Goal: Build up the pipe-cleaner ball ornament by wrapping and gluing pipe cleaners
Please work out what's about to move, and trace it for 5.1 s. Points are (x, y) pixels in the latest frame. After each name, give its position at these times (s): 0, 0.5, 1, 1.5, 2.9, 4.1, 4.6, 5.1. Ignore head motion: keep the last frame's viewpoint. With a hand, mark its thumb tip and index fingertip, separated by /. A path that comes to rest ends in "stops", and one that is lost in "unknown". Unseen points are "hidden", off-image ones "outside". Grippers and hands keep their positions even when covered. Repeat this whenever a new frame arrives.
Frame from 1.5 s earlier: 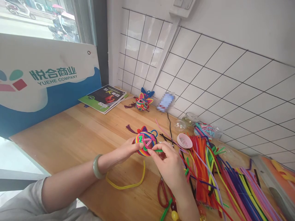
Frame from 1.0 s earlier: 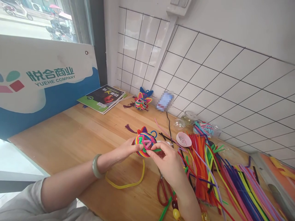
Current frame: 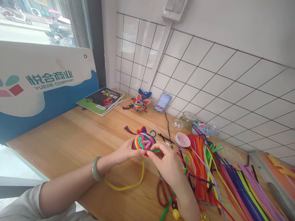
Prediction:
multicolored pipe-cleaner ball ornament: (144, 143) (142, 139) (141, 139) (142, 139) (141, 137) (141, 135) (139, 132) (139, 131)
white hot glue gun: (168, 144) (168, 144) (168, 144) (168, 144) (168, 144) (164, 148) (181, 151) (171, 157)
short green pipe cleaner: (145, 149) (144, 147) (144, 146) (143, 145) (144, 146) (136, 143) (137, 140) (140, 143)
left hand: (147, 152)/(149, 142) (144, 145)/(145, 137) (145, 144)/(145, 137) (145, 144)/(145, 136) (144, 144)/(141, 133) (133, 139)/(144, 132) (133, 137)/(141, 129) (135, 139)/(142, 129)
right hand: (149, 151)/(150, 152) (150, 148)/(149, 149) (150, 147)/(149, 150) (148, 147)/(147, 149) (149, 148)/(148, 151) (163, 152)/(164, 157) (176, 154)/(169, 159) (162, 157)/(159, 159)

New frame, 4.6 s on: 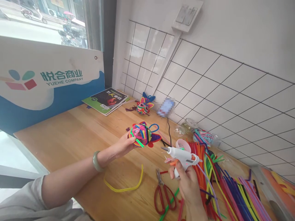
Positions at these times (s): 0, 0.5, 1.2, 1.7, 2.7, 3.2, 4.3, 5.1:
white hot glue gun: (183, 157) (173, 163) (163, 163) stops
short green pipe cleaner: (139, 142) (141, 145) (143, 146) stops
right hand: (176, 160)/(169, 164) (162, 161)/(159, 163) (158, 167)/(155, 168) (158, 167)/(155, 168) (157, 168)/(155, 166) (157, 167)/(155, 166) (157, 167)/(155, 168) (157, 167)/(156, 169)

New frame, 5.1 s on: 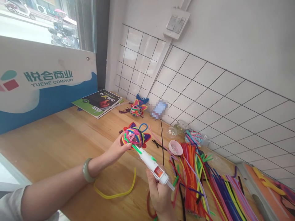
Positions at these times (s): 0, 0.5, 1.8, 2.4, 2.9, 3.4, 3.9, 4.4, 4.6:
white hot glue gun: (154, 167) (154, 168) (164, 160) (154, 157) (153, 157) (151, 156) stops
short green pipe cleaner: (136, 149) (136, 149) (135, 147) (133, 143) (136, 150) (137, 148) (139, 149) stops
left hand: (131, 144)/(135, 134) (131, 145)/(136, 135) (130, 143)/(137, 133) (127, 139)/(131, 129) (132, 143)/(133, 133) (134, 146)/(134, 135) (134, 148)/(135, 136) (135, 148)/(137, 138) (136, 147)/(138, 138)
right hand: (149, 170)/(148, 173) (150, 170)/(148, 173) (160, 164)/(152, 167) (154, 159)/(155, 168) (139, 155)/(137, 150) (141, 151)/(139, 152) (141, 148)/(142, 150) stops

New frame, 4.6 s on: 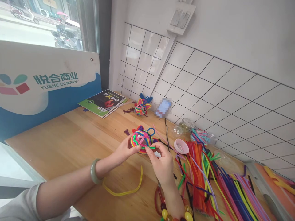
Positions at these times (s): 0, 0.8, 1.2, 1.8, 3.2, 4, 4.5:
short green pipe cleaner: (147, 147) (148, 147) (147, 147) (147, 147) (141, 143) stops
left hand: (143, 146)/(144, 137) (144, 150)/(146, 138) (145, 149)/(146, 138) (145, 148)/(145, 137) (139, 140)/(140, 135) (138, 140)/(142, 138) unknown
right hand: (148, 147)/(149, 149) (147, 147)/(149, 149) (147, 147)/(149, 149) (147, 147)/(148, 149) (146, 149)/(141, 148) (146, 148)/(143, 150) (146, 148)/(144, 150)

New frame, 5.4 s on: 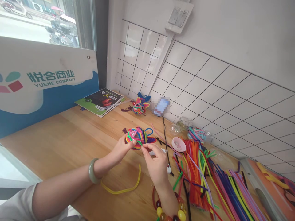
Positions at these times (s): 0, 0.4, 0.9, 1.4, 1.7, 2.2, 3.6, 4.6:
multicolored pipe-cleaner ball ornament: (137, 137) (137, 137) (136, 138) (137, 141) stops
short green pipe cleaner: (140, 143) (140, 143) (140, 143) (139, 145) (141, 147) (141, 148) stops
left hand: (138, 140)/(139, 135) (137, 139)/(140, 135) (138, 140)/(141, 136) (139, 141)/(143, 139) (140, 144)/(143, 142) (141, 145)/(145, 143) (140, 145)/(144, 141) (141, 153)/(138, 136)
right hand: (144, 147)/(142, 147) (144, 147)/(141, 147) (145, 149)/(141, 146) (147, 152)/(140, 148) (147, 151)/(142, 151) (146, 153)/(142, 151) (146, 150)/(145, 154) (146, 151)/(149, 151)

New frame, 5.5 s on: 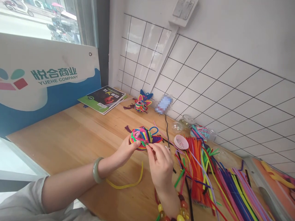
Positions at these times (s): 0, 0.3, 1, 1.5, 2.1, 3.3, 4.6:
short green pipe cleaner: (143, 144) (141, 139) (140, 139) (140, 138) (141, 139) (146, 145) (146, 145)
right hand: (149, 147)/(147, 146) (143, 150)/(142, 139) (143, 150)/(142, 139) (143, 150)/(141, 138) (145, 149)/(142, 139) (150, 147)/(149, 145) (149, 147)/(149, 148)

